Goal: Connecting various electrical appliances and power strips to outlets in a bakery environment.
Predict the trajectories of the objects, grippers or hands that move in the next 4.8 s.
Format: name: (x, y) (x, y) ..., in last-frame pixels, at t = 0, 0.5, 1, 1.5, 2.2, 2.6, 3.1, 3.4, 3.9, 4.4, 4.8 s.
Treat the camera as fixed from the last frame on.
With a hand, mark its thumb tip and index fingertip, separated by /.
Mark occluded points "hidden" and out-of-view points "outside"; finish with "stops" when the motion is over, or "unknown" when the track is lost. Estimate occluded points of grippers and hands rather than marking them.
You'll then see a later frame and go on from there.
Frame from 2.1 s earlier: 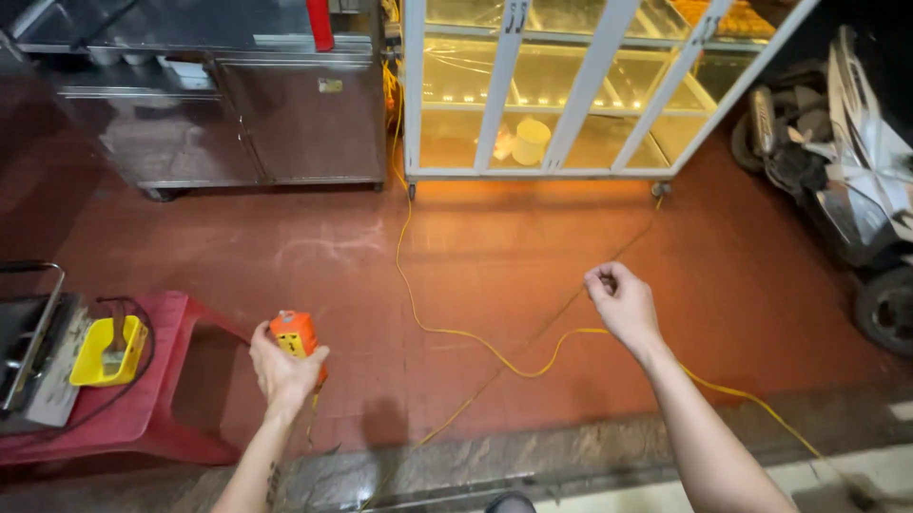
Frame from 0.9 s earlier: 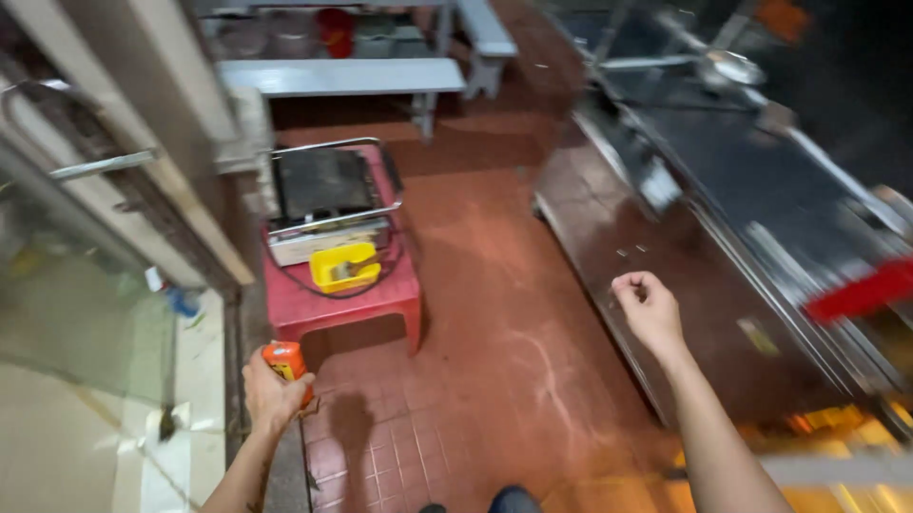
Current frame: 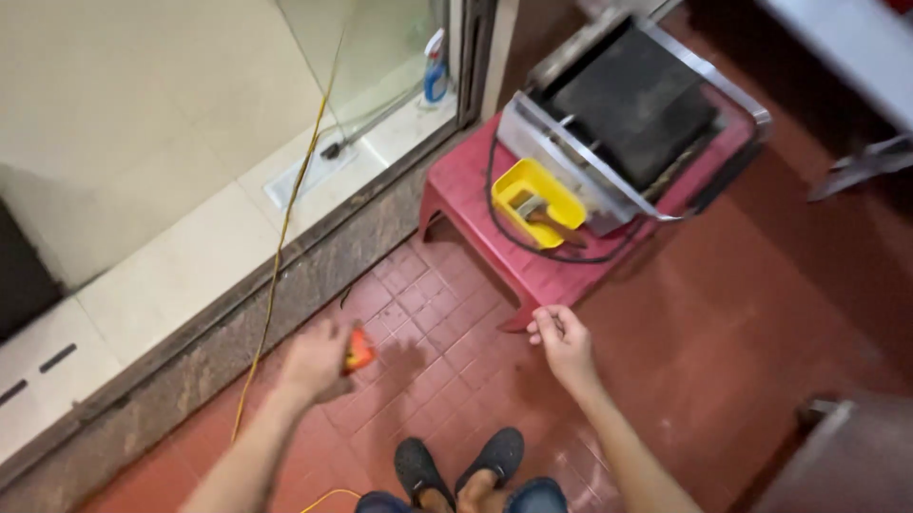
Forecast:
orange power strip with yellow cord: (357, 352) (439, 343) (435, 309) (444, 310) stops
black grill power cord with plug: (549, 255) (549, 255) (549, 255) (549, 255) (549, 255) (549, 255) (549, 255) (549, 255) (617, 119) (654, 170) (736, 236)
left hand: (349, 390)/(350, 323) (452, 346)/(422, 335) (448, 308)/(411, 306) (441, 299)/(429, 281) (454, 161)/(443, 131) (527, 91)/(514, 67) (534, 91)/(522, 73) (522, 91)/(509, 77) (503, 99)/(495, 88) (505, 113)/(494, 104) (506, 132)/(498, 121)
right hand: (542, 316)/(536, 317) (480, 334)/(476, 334) (469, 329)/(470, 325) (450, 304)/(437, 310) (766, 109)/(734, 114) (762, 70)/(744, 78) (684, 65)/(673, 75) (659, 80)/(652, 79) (629, 104)/(637, 97) (674, 99)/(680, 107) (774, 155)/(767, 170)

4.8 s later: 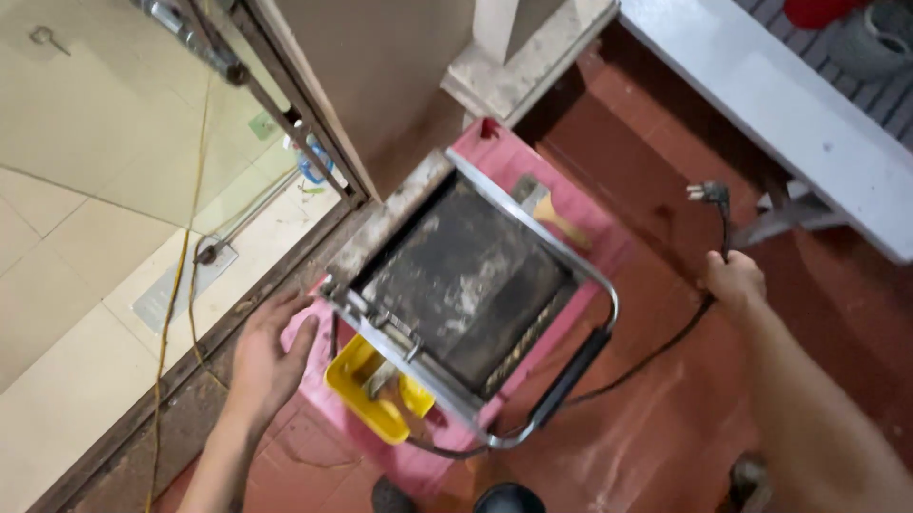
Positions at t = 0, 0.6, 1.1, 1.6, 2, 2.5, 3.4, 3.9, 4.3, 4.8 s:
black grill power cord with plug: (682, 333) outside outside outside outside outside (296, 397) (291, 389) (287, 387) (281, 393)
left hand: (313, 324)/(308, 301) (302, 498)/(317, 496) outside outside outside outside (327, 429)/(330, 427) (332, 417)/(335, 415) (328, 420)/(329, 419) (317, 426)/(345, 412)
right hand: (712, 253)/(708, 266) (650, 485)/(635, 492) outside outside outside outside outside outside outside outside

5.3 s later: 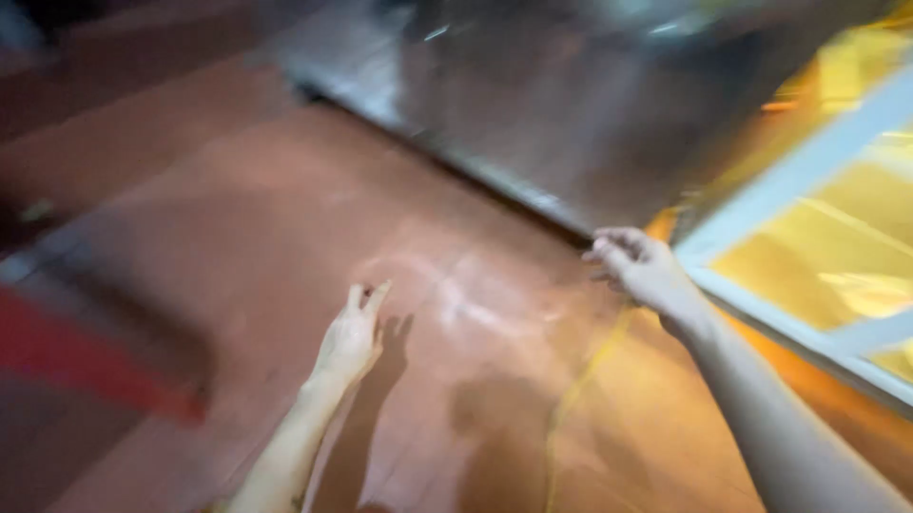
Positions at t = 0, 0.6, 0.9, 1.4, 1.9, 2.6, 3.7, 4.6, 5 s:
yellow cord with orange plug: hidden (781, 69) (813, 45) (841, 28) (745, 140) (548, 302) (250, 502) (298, 449) (234, 446)
left hand: (373, 327)/(386, 284) (509, 216)/(516, 182) (504, 226)/(504, 203) (451, 270)/(449, 253) (492, 271)/(485, 253) (544, 315)/(541, 309) outside (371, 447)/(366, 448) outside
right hand: (600, 244)/(594, 237) (783, 89)/(798, 78) (817, 45)/(807, 52) (832, 36)/(822, 39) (727, 145)/(716, 155) (533, 337)/(519, 337) (526, 338)/(520, 319) (274, 469)/(310, 447) (250, 424)/(247, 410)

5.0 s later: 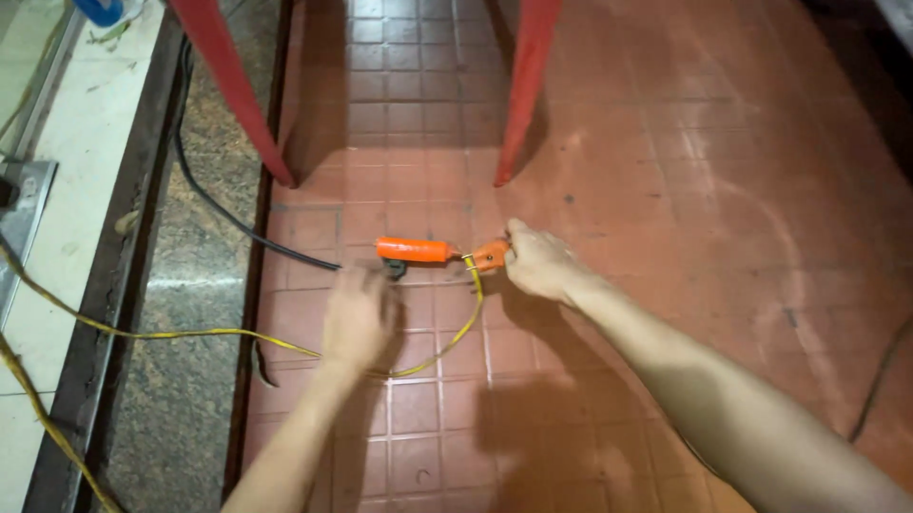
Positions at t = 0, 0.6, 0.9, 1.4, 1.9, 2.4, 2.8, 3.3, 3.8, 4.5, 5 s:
orange power strip with yellow cord: (414, 249) (395, 259) (399, 259) (379, 252) (377, 260) (327, 153) (303, 164) (242, 109) (242, 109) (242, 109) hidden
black grill power cord with plug: (302, 256) (278, 259) (290, 254) (283, 253) (288, 267) (219, 263) (229, 276) (227, 211) stops
yellow cord with orange plug: (492, 256) (403, 231) (390, 236) (385, 239) (447, 255) (390, 187) (388, 186) (309, 154) stops
left hand: (393, 300)/(388, 280) (362, 271)/(358, 264) (363, 261)/(362, 263) (364, 260)/(357, 260) (375, 266)/(376, 265) (325, 181)/(327, 187) (334, 206)/(333, 207) (442, 198)/(443, 174) outside unknown
right hand: (512, 252)/(511, 239) (436, 251)/(445, 231) (426, 251)/(436, 238) (420, 246)/(424, 246) (417, 261)/(418, 257) (533, 258)/(575, 206) (636, 283)/(661, 259) (767, 305)/(783, 309) outside unknown

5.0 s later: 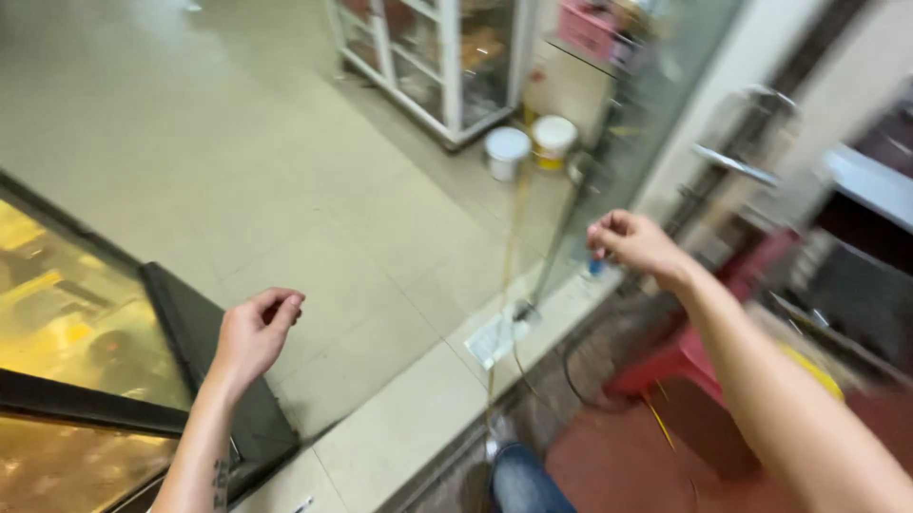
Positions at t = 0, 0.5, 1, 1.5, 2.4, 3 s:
left hand: (295, 300)/(296, 297) (253, 203)/(253, 205) (99, 126)/(111, 134) (71, 40)/(76, 52) outside outside
right hand: (593, 231)/(591, 235) (467, 150)/(477, 157) (356, 31)/(357, 38) outside outside outside

